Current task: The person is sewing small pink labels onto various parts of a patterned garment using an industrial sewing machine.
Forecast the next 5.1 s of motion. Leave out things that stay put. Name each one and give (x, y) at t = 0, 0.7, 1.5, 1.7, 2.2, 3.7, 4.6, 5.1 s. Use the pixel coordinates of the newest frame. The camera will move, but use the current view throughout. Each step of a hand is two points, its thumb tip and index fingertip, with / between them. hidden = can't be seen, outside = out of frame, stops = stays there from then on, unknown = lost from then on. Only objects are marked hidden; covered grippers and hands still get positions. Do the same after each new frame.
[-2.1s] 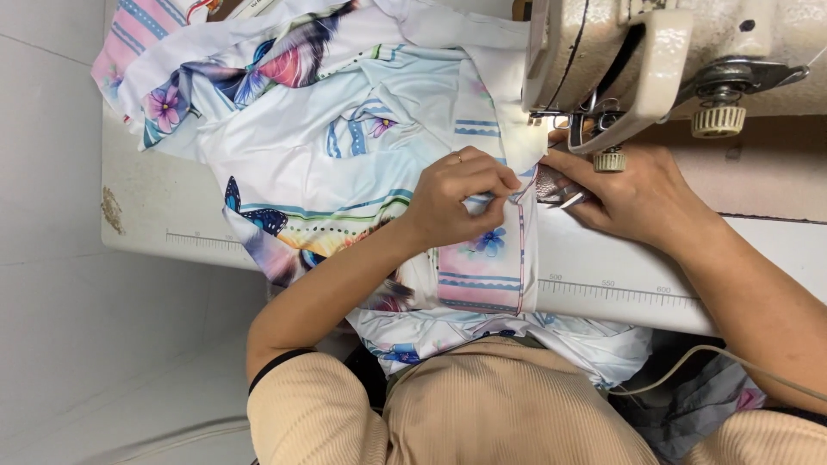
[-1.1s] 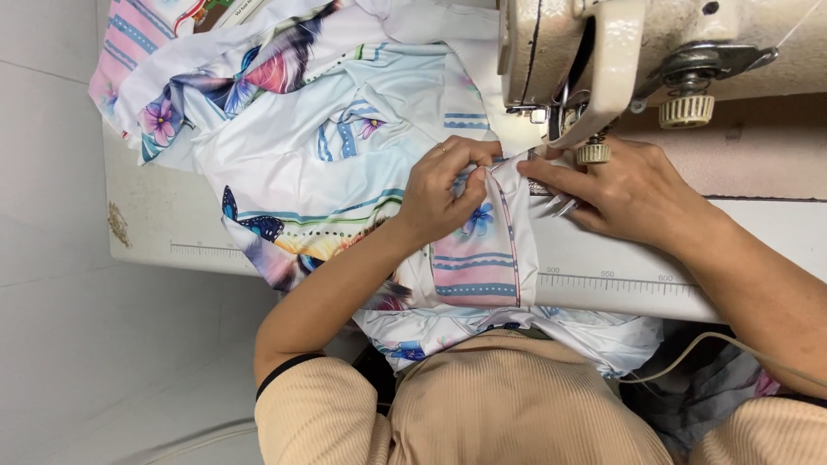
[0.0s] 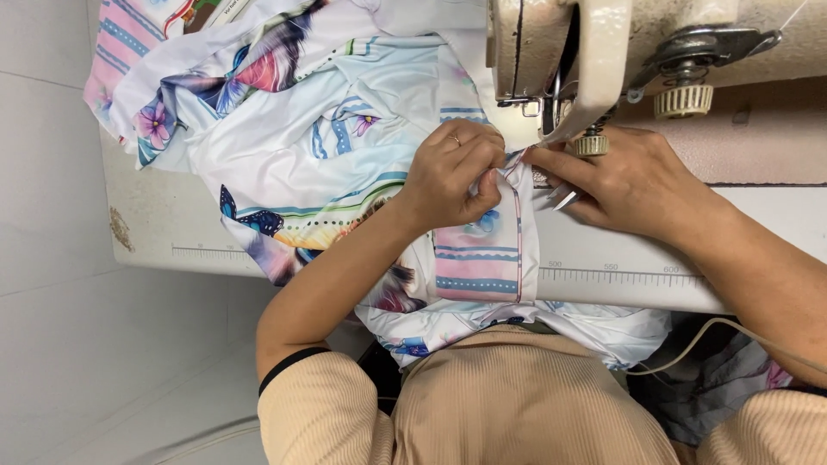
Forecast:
small metal thread snips: (567, 198) (568, 199) (575, 200) (573, 201) (570, 200) (575, 197) (580, 195) (579, 161)
left hand: (489, 164)/(494, 168) (515, 148)/(516, 125) (516, 149)/(512, 148) (514, 146)/(510, 149) (513, 150)/(513, 152) (505, 136)/(506, 140) (484, 149)/(507, 149) (486, 107)/(501, 109)
right hand: (564, 191)/(534, 152) (577, 192)/(527, 152) (579, 194)/(539, 156) (583, 202)/(536, 162) (569, 200)/(540, 156) (579, 194)/(533, 144) (588, 185)/(535, 144) (568, 155)/(568, 127)

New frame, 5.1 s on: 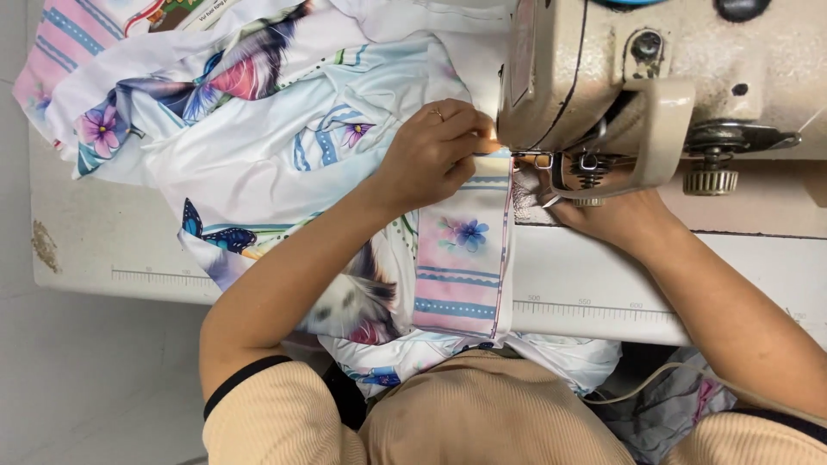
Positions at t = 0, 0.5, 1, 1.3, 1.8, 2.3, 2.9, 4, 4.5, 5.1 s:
white and pink patterned garment: (344, 207) (348, 204) (352, 208) (353, 207) (358, 208) (362, 211) (332, 212) (350, 230) (353, 214) (352, 206)
small metal thread snips: (553, 200) hidden hidden hidden (568, 192) (565, 195) (525, 320) (515, 403) (563, 236) (548, 251)
left hand: (473, 145)/(487, 149) (463, 139)/(491, 144) (471, 149)/(494, 156) (502, 177)/(492, 160) (484, 186)/(487, 184) (486, 190)/(495, 184) (366, 146)/(376, 103) (487, 212)/(492, 202) (481, 187)/(480, 188) (489, 221)/(488, 223)
right hand: (544, 194)/(543, 168) (601, 143)/(570, 136) (615, 182)/(621, 184) (562, 173)/(567, 157) (550, 183)/(584, 192) (556, 194)/(545, 172) (488, 304)/(472, 280) (505, 408)/(477, 394) (539, 232)/(530, 217) (529, 228)/(515, 210)

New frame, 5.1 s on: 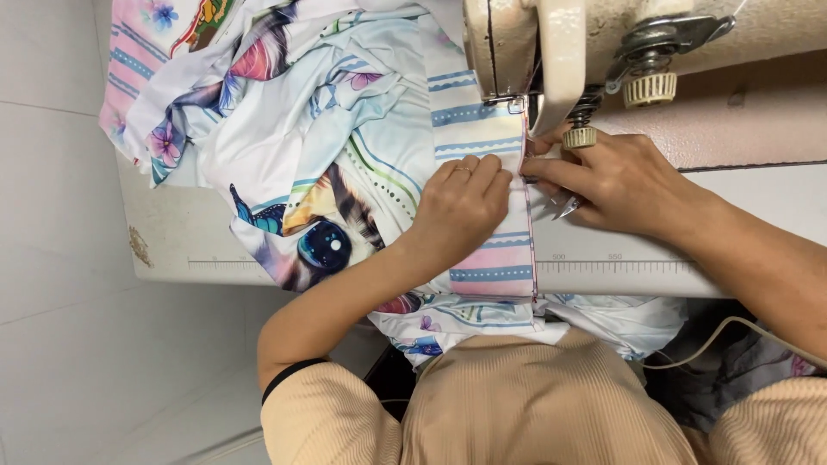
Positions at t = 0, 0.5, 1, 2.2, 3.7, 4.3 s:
white and pink patterned garment: (366, 181) (371, 182) (369, 182) (365, 181) (354, 172) (352, 172)
small metal thread snips: (569, 205) (572, 203) (539, 242) (551, 207) (550, 179) (548, 185)
left hand: (501, 180)/(500, 183) (476, 184)/(485, 185) (460, 152)/(463, 151) (507, 141)/(490, 132) (480, 89)/(475, 100) (486, 93)/(479, 103)
right hand: (546, 183)/(529, 167) (554, 175)/(538, 162) (533, 229)/(518, 216) (546, 195)/(536, 175) (531, 182)/(520, 120) (535, 184)/(520, 125)

